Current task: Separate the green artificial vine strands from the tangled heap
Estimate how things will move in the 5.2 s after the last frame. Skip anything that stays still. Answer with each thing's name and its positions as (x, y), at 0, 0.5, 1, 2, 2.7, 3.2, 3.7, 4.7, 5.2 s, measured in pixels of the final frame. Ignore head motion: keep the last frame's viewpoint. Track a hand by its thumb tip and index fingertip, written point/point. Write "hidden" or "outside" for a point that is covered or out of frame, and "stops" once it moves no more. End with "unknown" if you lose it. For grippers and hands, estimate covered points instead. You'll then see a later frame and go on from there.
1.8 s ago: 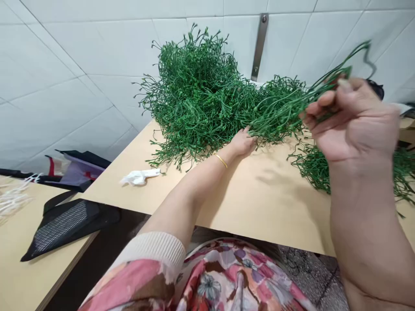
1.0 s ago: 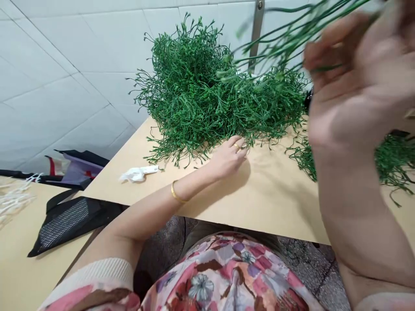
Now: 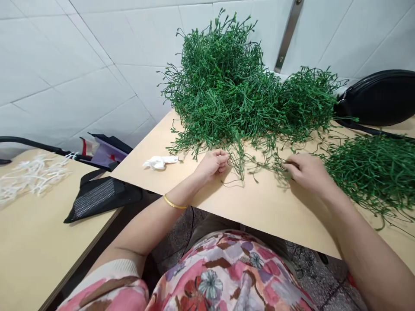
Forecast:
bunch of green vine strands: (276, 166) (285, 174) (285, 180) hidden hidden hidden hidden hidden hidden
small tangle of green vine strands: (236, 159) (247, 169) (244, 166) (252, 161) (267, 148) (268, 146) (269, 151) (286, 164) (274, 154)
left hand: (231, 156)/(225, 158) (245, 172)/(245, 167) (240, 159)/(240, 155) (249, 167)/(245, 165) (263, 141)/(258, 141) (262, 140)/(258, 139) (271, 152)/(266, 153) (274, 163)/(273, 167) (274, 144)/(269, 150)
right hand: (286, 165)/(286, 169) (297, 175)/(295, 178) (319, 175)/(318, 167) (267, 156)/(266, 157) (275, 150)/(277, 162) (276, 151)/(276, 153) (268, 159)/(262, 150) (292, 168)/(292, 176) (280, 157)/(285, 168)

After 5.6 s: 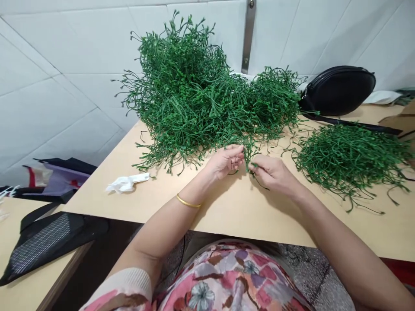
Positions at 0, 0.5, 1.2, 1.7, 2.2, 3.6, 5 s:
small tangle of green vine strands: (248, 155) (239, 157) (245, 157) (239, 153) (242, 152) (244, 154) (242, 157)
few green vine strands: hidden (274, 162) (274, 169) (263, 173) (262, 169) (258, 162) hidden
left hand: (244, 147)/(241, 151) (234, 141)/(225, 143) (239, 142)/(232, 148) (230, 137)/(224, 143) (237, 142)/(229, 148) (243, 155)/(239, 154) (243, 161)/(237, 157)
right hand: (253, 167)/(259, 176) (282, 159)/(280, 163) (286, 161)/(282, 166) (254, 162)/(252, 159) (248, 156)/(250, 161) (252, 157)/(255, 157) (249, 165)/(249, 167)

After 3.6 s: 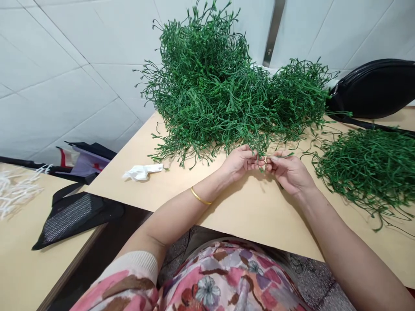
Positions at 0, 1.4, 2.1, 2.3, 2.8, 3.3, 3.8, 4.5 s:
few green vine strands: (275, 164) hidden hidden hidden (280, 172) (278, 173) (278, 174) hidden
left hand: (259, 155)/(254, 153) (258, 161)/(252, 157) (260, 157)/(254, 158) (258, 156)/(253, 155) (260, 157)/(255, 154) (262, 157)/(258, 157) (265, 163)/(261, 163) (256, 154)/(251, 155)
right hand: (269, 158)/(273, 158) (265, 166)/(264, 168) (263, 165)/(263, 171) (258, 169)/(261, 177) (276, 147)/(274, 158) (264, 163)/(268, 164) (266, 163)/(265, 159) (264, 175)/(259, 178)

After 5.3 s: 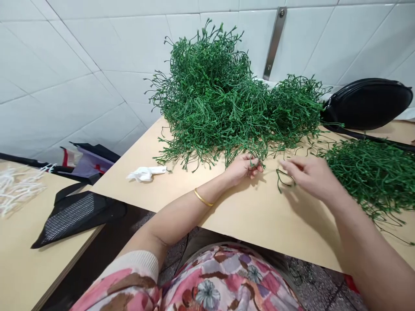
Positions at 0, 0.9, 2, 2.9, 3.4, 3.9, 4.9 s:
small tangle of green vine strands: (255, 159) (255, 161) (258, 161) (259, 162) (259, 163) (261, 166) (265, 168)
few green vine strands: hidden (279, 172) (267, 172) (271, 169) (273, 168) (274, 169) (275, 174)
left hand: (261, 161)/(258, 164) (263, 164)/(254, 166) (261, 164)/(255, 164) (259, 168)/(258, 170) (260, 164)/(254, 169) (265, 173)/(258, 175) (266, 171)/(260, 176)

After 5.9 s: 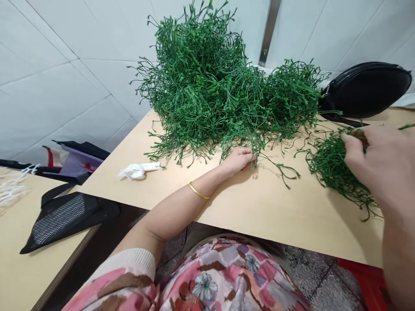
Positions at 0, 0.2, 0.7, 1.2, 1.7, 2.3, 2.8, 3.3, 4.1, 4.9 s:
small tangle of green vine strands: (255, 152) (255, 152) (258, 153) (256, 157) (260, 161) (263, 160) (262, 158) (252, 145) (260, 152) (256, 161)
left hand: (256, 157)/(253, 162) (254, 156)/(251, 160) (257, 160)/(253, 165) (260, 158)/(254, 163) (260, 165)/(256, 170) (263, 166)/(257, 171) (262, 164)/(257, 169) (253, 158)/(249, 160) (261, 158)/(256, 164) (267, 156)/(257, 161)
right hand: (342, 142)/(351, 144) (344, 151)/(372, 142) (313, 155)/(306, 148) (264, 159)/(259, 158) (261, 166)/(257, 166) (262, 172)/(262, 171) (262, 166)/(261, 165) (277, 173)/(278, 183) (264, 153)/(259, 152) (262, 161)/(255, 164)

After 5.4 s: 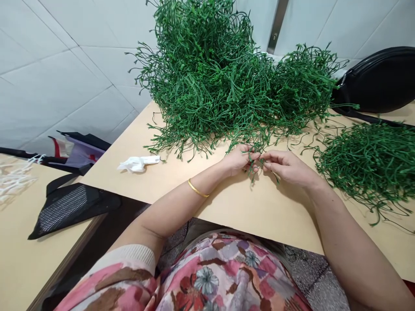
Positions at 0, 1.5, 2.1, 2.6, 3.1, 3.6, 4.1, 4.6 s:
small tangle of green vine strands: (254, 159) (259, 157) (257, 155) (246, 147) (259, 146) (259, 154) (259, 156) (261, 161)
green vine strand: (276, 176) (276, 172) (267, 157) (246, 212) (412, 126) hidden hidden hidden
left hand: (267, 155)/(257, 156) (265, 149)/(259, 153) (264, 155)/(261, 156) (257, 145)/(252, 149) (264, 153)/(256, 153) (266, 157)/(258, 158) (265, 151)/(258, 151) (270, 161)/(267, 161)
right hand: (263, 166)/(256, 167) (266, 157)/(265, 156) (264, 163)/(261, 169) (256, 190)/(257, 200) outside (268, 159)/(259, 159) (272, 160)/(267, 160) (273, 160)/(266, 157)

